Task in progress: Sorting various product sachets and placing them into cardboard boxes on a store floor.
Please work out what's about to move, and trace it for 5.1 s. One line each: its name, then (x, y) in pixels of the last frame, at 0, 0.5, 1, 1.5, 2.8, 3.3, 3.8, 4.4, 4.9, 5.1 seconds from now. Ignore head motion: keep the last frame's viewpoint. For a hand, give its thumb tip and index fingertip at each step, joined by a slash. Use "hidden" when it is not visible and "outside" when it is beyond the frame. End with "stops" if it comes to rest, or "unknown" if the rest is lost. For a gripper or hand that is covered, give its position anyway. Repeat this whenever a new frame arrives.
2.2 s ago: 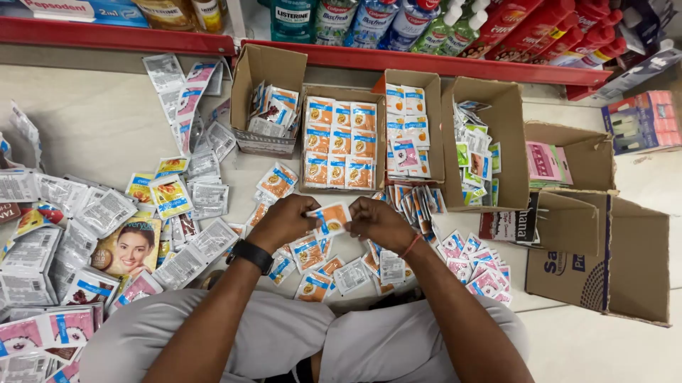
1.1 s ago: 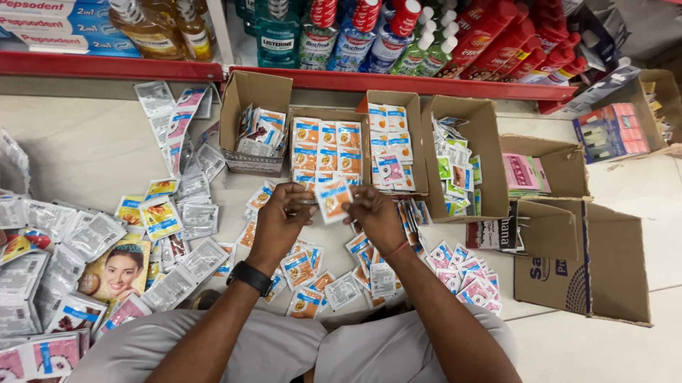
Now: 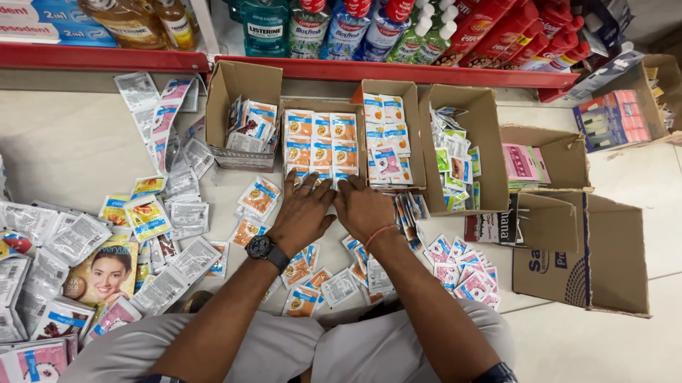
orange and white sachet: hidden hidden hidden (306, 228) (300, 174) (293, 175) stops
orange and white sachet: hidden hidden hidden (298, 254) (298, 254) (298, 254) (297, 254) (305, 233) (310, 199) (316, 198)
left hand: (330, 219)/(331, 192) (314, 208)/(321, 191) (285, 244)/(282, 239) (296, 217)/(286, 223) (296, 186)/(296, 177) (293, 195)/(293, 191) (283, 218)/(282, 205) (287, 230)/(282, 225) (302, 195)/(300, 186) (303, 185)/(298, 164)
right hand: (339, 197)/(342, 187) (324, 214)/(329, 210) (288, 280)/(287, 251) (301, 236)/(308, 223) (310, 176)/(309, 172) (309, 188)/(304, 183) (293, 249)/(296, 232) (299, 243)/(304, 229) (316, 198)/(321, 184) (318, 194)/(322, 186)

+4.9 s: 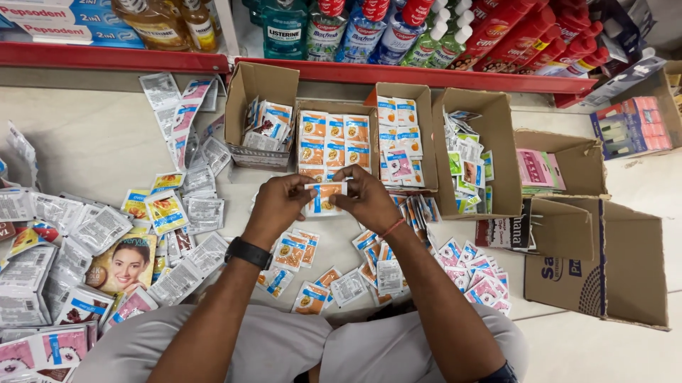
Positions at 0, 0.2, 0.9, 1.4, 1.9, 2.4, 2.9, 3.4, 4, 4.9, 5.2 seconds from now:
orange and white sachet: (325, 198) (330, 196) (333, 181) stops
orange and white sachet: (290, 251) (290, 251) (290, 251) (290, 251) (291, 250) (314, 193) (327, 138) (313, 121) stops
orange and white sachet: (308, 248) (308, 248) (308, 248) (308, 248) (308, 248) (308, 248) (308, 248) (308, 248) (308, 248) (311, 228) (309, 231)
left hand: (317, 194)/(315, 185) (318, 184)/(314, 163) (318, 200)/(324, 163) (307, 188)/(313, 175) (295, 206)/(295, 202) (305, 191)/(300, 184) (323, 184)/(315, 164) (325, 184)/(312, 161) (306, 186)/(299, 183) (306, 236)/(293, 217) (302, 239)/(294, 223)
right hand: (331, 197)/(335, 184) (333, 193)/(336, 186) (338, 189)/(340, 183) (313, 213)/(314, 210) (293, 254)/(296, 229) (319, 198)/(321, 179) (336, 143)/(340, 136) (317, 132)/(313, 122) (328, 175)/(327, 173) (314, 240)/(327, 219) (312, 244)/(324, 228)

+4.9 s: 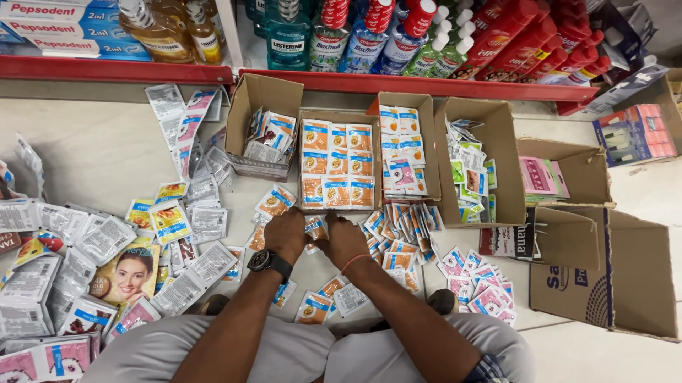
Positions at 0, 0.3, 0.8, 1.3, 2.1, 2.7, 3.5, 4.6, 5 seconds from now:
orange and white sachet: (314, 231) (312, 235) (316, 217) (351, 149) (337, 119) (339, 130) stops
orange and white sachet: (313, 309) (313, 309) (313, 309) (313, 309) (313, 309) (313, 309) (306, 302) (336, 204) (336, 192)
left hand: (308, 239)/(296, 221) (304, 242)/(297, 227) (308, 221)/(305, 209) (335, 194)/(334, 166) (349, 167)/(339, 138) (351, 170)/(340, 145) (334, 226)/(333, 216) (325, 208)/(323, 205) (330, 191)/(318, 171)
right hand: (317, 243)/(330, 222) (314, 247)/(327, 231) (320, 227)/(322, 226) (354, 160)/(359, 148) (344, 131)/(338, 119) (355, 147)/(346, 133) (313, 308)/(313, 283) (340, 209)/(338, 195) (347, 199)/(344, 192)

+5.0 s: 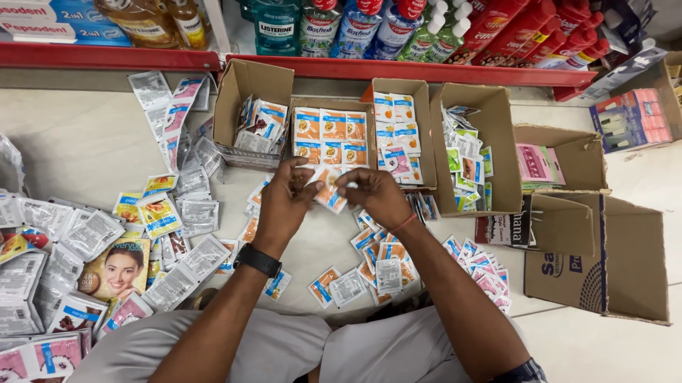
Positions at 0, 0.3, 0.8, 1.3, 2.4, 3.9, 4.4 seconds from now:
orange and white sachet: (329, 187) (351, 145) (349, 128) (353, 123) stops
left hand: (323, 186)/(311, 165) (331, 198)/(328, 167) (334, 202)/(327, 172) (336, 202)/(329, 171) (321, 178)/(317, 164) (315, 182)/(315, 166) (280, 189)/(275, 192)
right hand: (342, 193)/(338, 186) (358, 161)/(355, 148) (357, 147)/(358, 132) (335, 137)/(347, 120) (353, 138)/(342, 131) (358, 148)/(351, 123) (327, 181)/(318, 165)

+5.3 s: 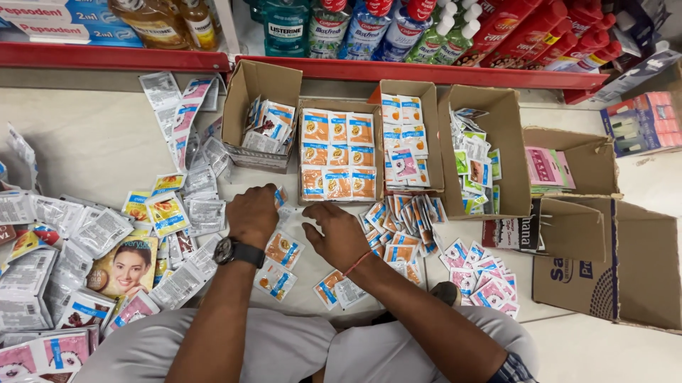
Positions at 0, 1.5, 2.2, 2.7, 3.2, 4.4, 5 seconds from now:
orange and white sachet: (276, 198) (329, 153) (316, 151) stops
orange and white sachet: (282, 249) (282, 249) (282, 249) (282, 249) (289, 252) (344, 167) (346, 153)
left hand: (267, 205)/(269, 197) (320, 184)/(318, 172) (322, 192)/(317, 179) (286, 209)/(284, 207) (277, 230)/(278, 225) (329, 185)/(320, 171) (341, 198)/(327, 184)
right hand: (305, 226)/(306, 215) (333, 160)/(345, 140) (321, 164)/(320, 150) (298, 224)/(299, 216) (290, 258)/(300, 237) (347, 168)/(357, 153) (356, 154)/(362, 129)

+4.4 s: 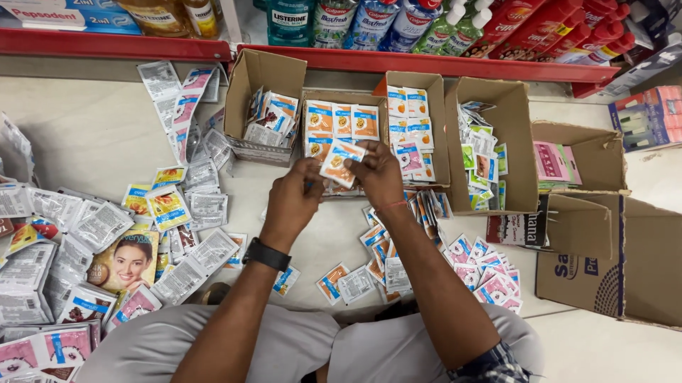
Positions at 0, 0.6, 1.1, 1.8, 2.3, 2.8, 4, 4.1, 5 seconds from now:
orange and white sachet: (342, 163) (344, 149) (338, 147) stops
orange and white sachet: (276, 211) (276, 211) hidden hidden (282, 223) (297, 169) (310, 174) (310, 167) (360, 151)
left hand: (326, 181)/(317, 167) (338, 195)/(325, 180) (316, 189)/(319, 181) (282, 208)/(273, 194) (273, 218)/(268, 209) (292, 169)/(287, 165) (305, 168)/(303, 160) (304, 168)/(297, 156) (343, 199)/(339, 173)
right hand: (345, 163)/(355, 148) (354, 150)/(360, 124) (332, 161)/(331, 148) (292, 214)/(295, 212) (299, 195)/(300, 194) (302, 188)/(305, 183) (320, 168)/(321, 164) (322, 167)/(323, 164) (369, 151)/(376, 127)

